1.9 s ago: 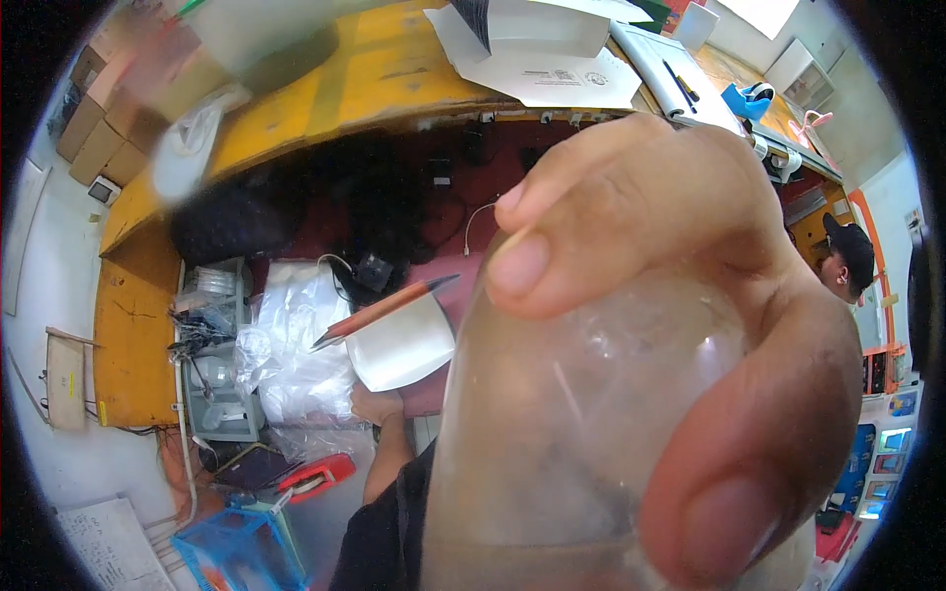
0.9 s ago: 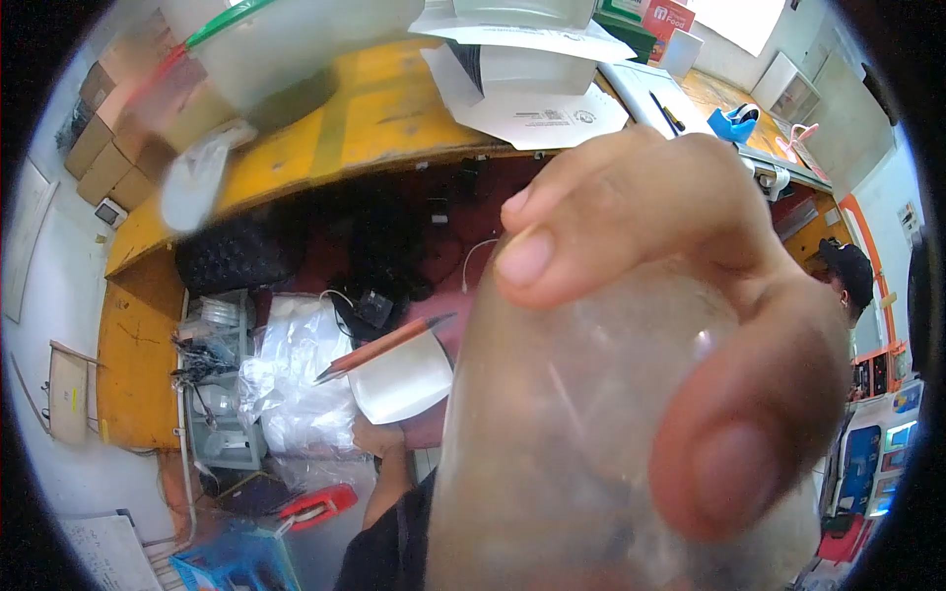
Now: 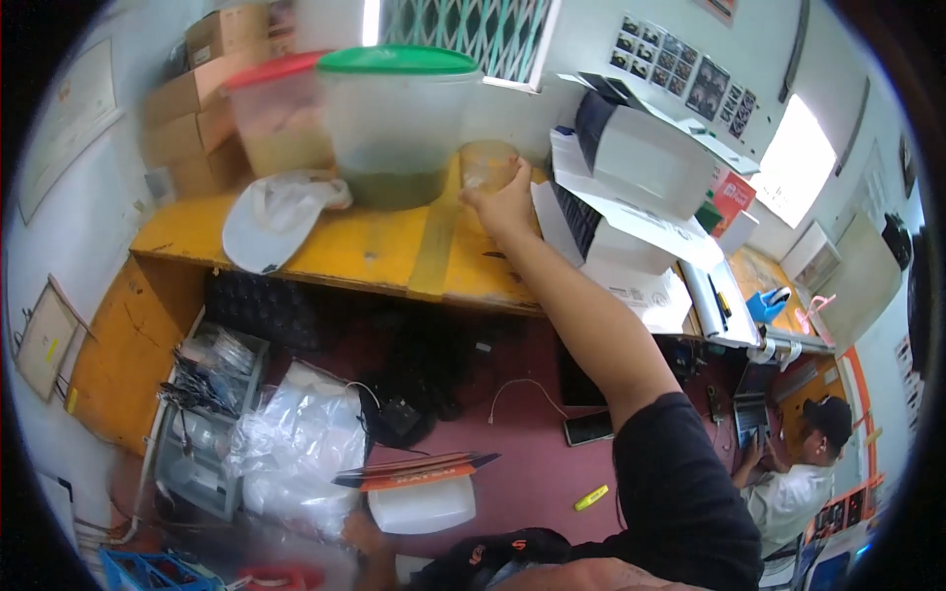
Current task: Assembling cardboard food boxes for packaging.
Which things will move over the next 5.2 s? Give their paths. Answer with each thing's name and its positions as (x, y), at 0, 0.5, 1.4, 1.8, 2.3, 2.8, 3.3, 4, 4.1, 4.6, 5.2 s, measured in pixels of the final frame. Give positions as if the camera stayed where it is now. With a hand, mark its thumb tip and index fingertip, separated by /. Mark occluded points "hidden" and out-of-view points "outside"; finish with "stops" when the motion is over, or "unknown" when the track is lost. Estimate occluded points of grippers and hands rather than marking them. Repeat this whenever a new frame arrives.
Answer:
clear drinking glass: (488, 167) (501, 135) (486, 148) stops
blue and orange cardboard food box: (665, 121) (665, 121) (672, 112) (668, 115) (650, 114) (646, 99) (809, 36) (676, 545) (662, 574) outside outside
left hand: (380, 513)/(366, 514) (377, 516)/(373, 516) (380, 504)/(365, 502) (378, 504)/(365, 500) (382, 507)/(364, 502) (381, 505)/(365, 503) (374, 504)/(359, 501) (483, 565)/(451, 535) outside/(602, 558) outside outside
right hand: (461, 197)/(512, 158) (474, 147)/(527, 131) (676, 123)/(668, 118) (650, 128)/(658, 129) (659, 128)/(654, 125) (677, 135)/(659, 123) (781, 110)/(825, 87) (704, 549)/(721, 522) (693, 567)/(695, 549) (709, 589)/(716, 580) outside/(696, 586)

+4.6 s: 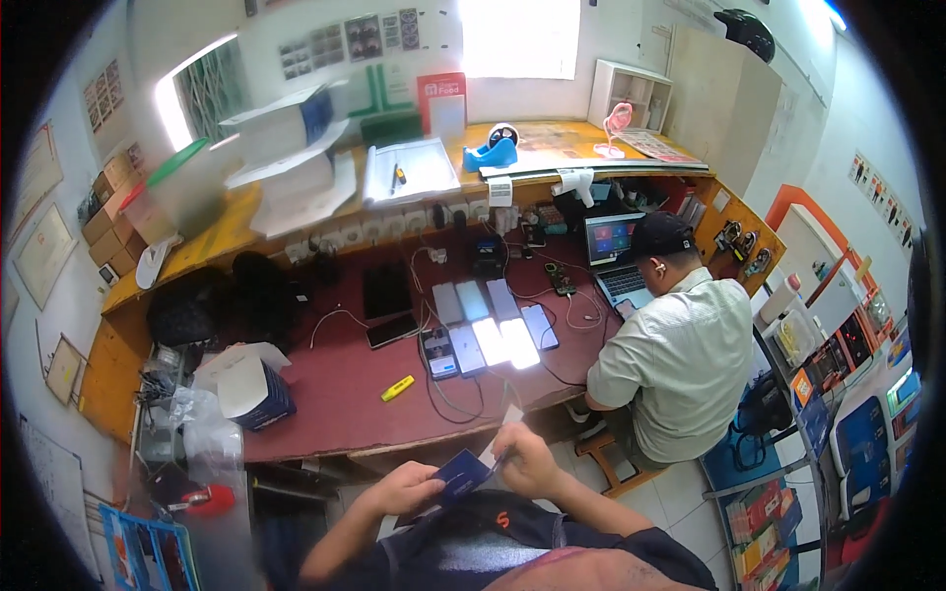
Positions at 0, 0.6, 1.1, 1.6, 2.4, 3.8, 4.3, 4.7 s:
blue and orange cardboard food box: (466, 470) (476, 484) (443, 411) (420, 425) (394, 401) (318, 344) (309, 339) (320, 330)
left hand: (444, 485)/(445, 492) (457, 487)/(450, 495) (426, 443)/(434, 440) (419, 424)/(428, 401) (430, 425)/(438, 406) (343, 362)/(352, 351) (314, 343)/(329, 342) (328, 337)/(345, 344)
right hand: (500, 467)/(491, 449) (476, 473)/(465, 457) (468, 470)/(463, 459) (453, 478)/(444, 450) (446, 438)/(439, 415) (324, 342)/(315, 313) (337, 341)/(326, 332) (339, 317)/(334, 311)

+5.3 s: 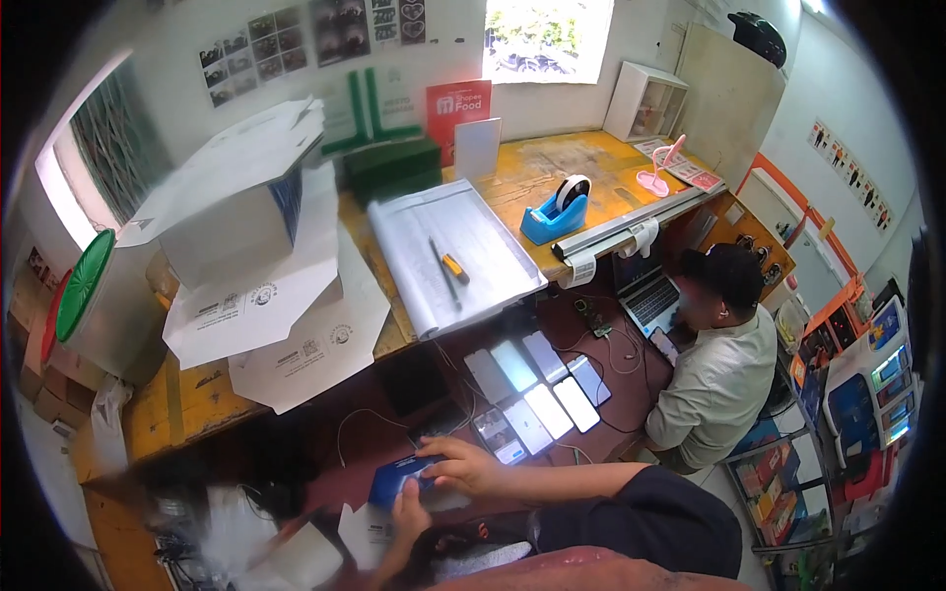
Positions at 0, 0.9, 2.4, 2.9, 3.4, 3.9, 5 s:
stack of nested open food boxes: (300, 558) (300, 558) (300, 558) (300, 558) (332, 535) (302, 549) (284, 551)
blue and orange cardboard food box: (402, 483) (388, 445) (457, 499) (470, 492) (299, 578) (276, 568) (271, 562)
left hand: (406, 479)/(422, 478) (412, 472)/(419, 464) (395, 545)/(370, 519) (374, 565)/(360, 553) (292, 570)/(276, 555) (317, 572)/(277, 562) (325, 547)/(320, 548)
right hand: (437, 484)/(425, 474) (435, 474)/(415, 454) (502, 475)/(492, 451) (523, 496)/(511, 466) (346, 548)/(324, 523) (335, 544)/(312, 515) (350, 557)/(339, 553)

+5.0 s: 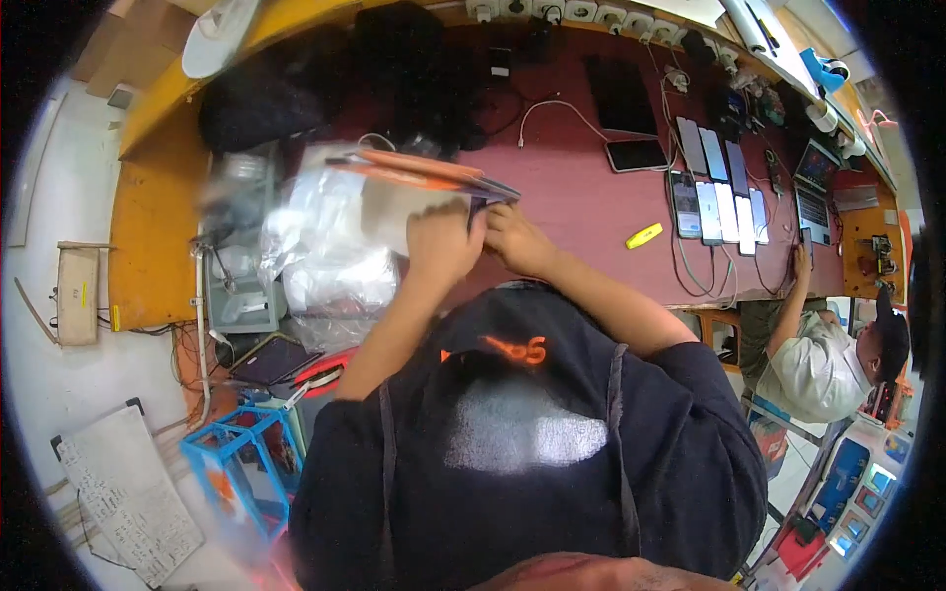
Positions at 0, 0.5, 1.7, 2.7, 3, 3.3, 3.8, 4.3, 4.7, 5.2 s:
stack of nested open food boxes: (414, 211) (414, 210) (470, 208) (482, 205) stops
blue and orange cardboard food box: (414, 202) (417, 201) (470, 205) (484, 200) stops
blue and orange cardboard food box: hidden hidden hidden hidden hidden (879, 326) (805, 326) (769, 303) (750, 249) (662, 202)
bunch of flat cardboard box blanks: outside outside outside hidden hidden (843, 295) (778, 315) (759, 298) (778, 272) hidden
left hand: (474, 221)/(461, 223) (484, 206)/(473, 212) (428, 220)/(417, 207) (421, 326)/(412, 319) (516, 318)/(492, 307) (773, 383)/(757, 316) (783, 364)/(777, 340) (744, 306)/(736, 302) (683, 249)/(685, 236) (596, 233)/(603, 203)
right hand: (489, 250)/(479, 240) (491, 207)/(484, 199) (605, 119)/(612, 116) unknown

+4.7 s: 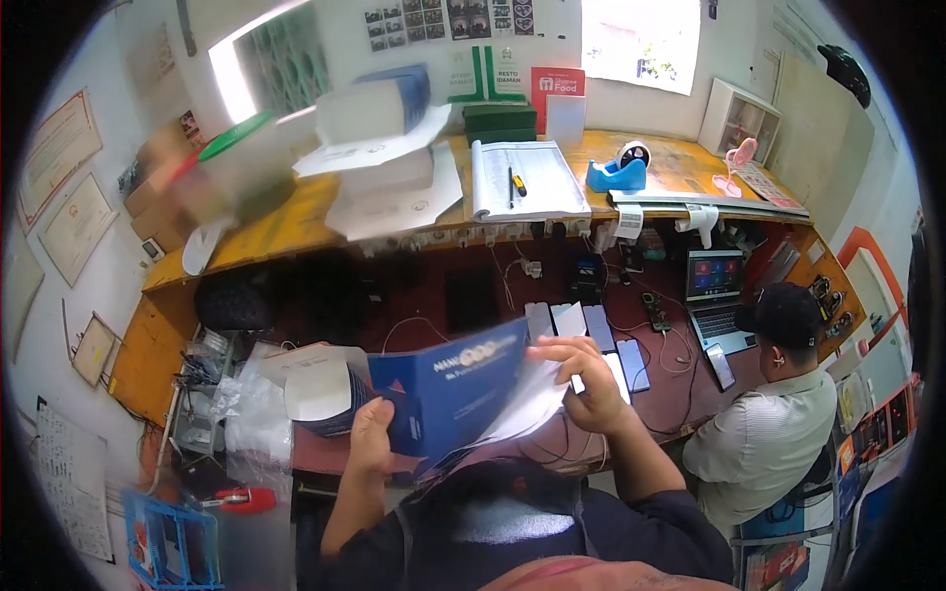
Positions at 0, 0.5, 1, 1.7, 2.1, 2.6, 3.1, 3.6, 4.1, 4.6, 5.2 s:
blue and orange cardboard food box: (448, 390) (423, 376) (446, 391) (464, 436) (490, 471) (436, 402) (431, 423) (404, 411) (433, 445) (434, 443) (436, 410)
bunch of flat cardboard box blanks: (520, 405) (569, 28) (384, 51) (379, 75) stops
left hand: (390, 401)/(411, 395) (362, 402)/(367, 381) (387, 422)/(392, 404) (441, 442)/(453, 446) (471, 462)/(476, 462) (434, 442)/(440, 396) (452, 441)/(468, 423) (386, 418)/(392, 381) (399, 413)/(432, 411) (432, 433)/(448, 422) (457, 441)/(467, 435)
right hand: (556, 383)/(562, 380) (700, 78)/(703, 69) (375, 58)/(373, 56) (490, 405)/(479, 397) (495, 468)/(480, 446) (464, 499)/(450, 484) (464, 465)/(462, 433) (471, 481)/(475, 427) (479, 465)/(461, 453) (503, 441)/(487, 428) (474, 458)/(467, 425)

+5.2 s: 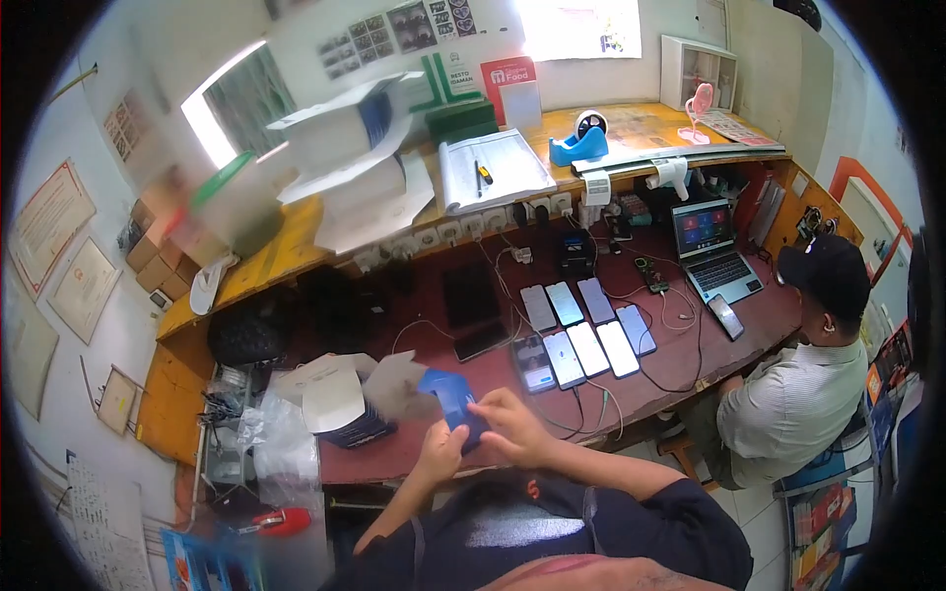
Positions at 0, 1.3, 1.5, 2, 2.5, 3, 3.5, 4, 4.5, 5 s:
blue and orange cardboard food box: (440, 397) (445, 370) (468, 354) (421, 352) (341, 394) (340, 398) (326, 389) (332, 390) stops
left hand: (466, 425)/(477, 419) (488, 430)/(473, 439) (490, 428)/(467, 408) (309, 421)/(297, 417) (324, 426)/(316, 411) (342, 438)/(310, 407) (352, 434)/(343, 428) (355, 434)/(349, 434) (361, 407)/(358, 408) (363, 405)/(357, 404)
right hand: (482, 438)/(471, 406) (488, 414)/(491, 386) (500, 406)/(513, 370) (463, 377)/(455, 347) (371, 390)/(359, 368) (370, 396)/(359, 372) (372, 441)/(360, 411) (376, 428)/(371, 425) (376, 414)/(366, 404) (383, 403)/(379, 397)

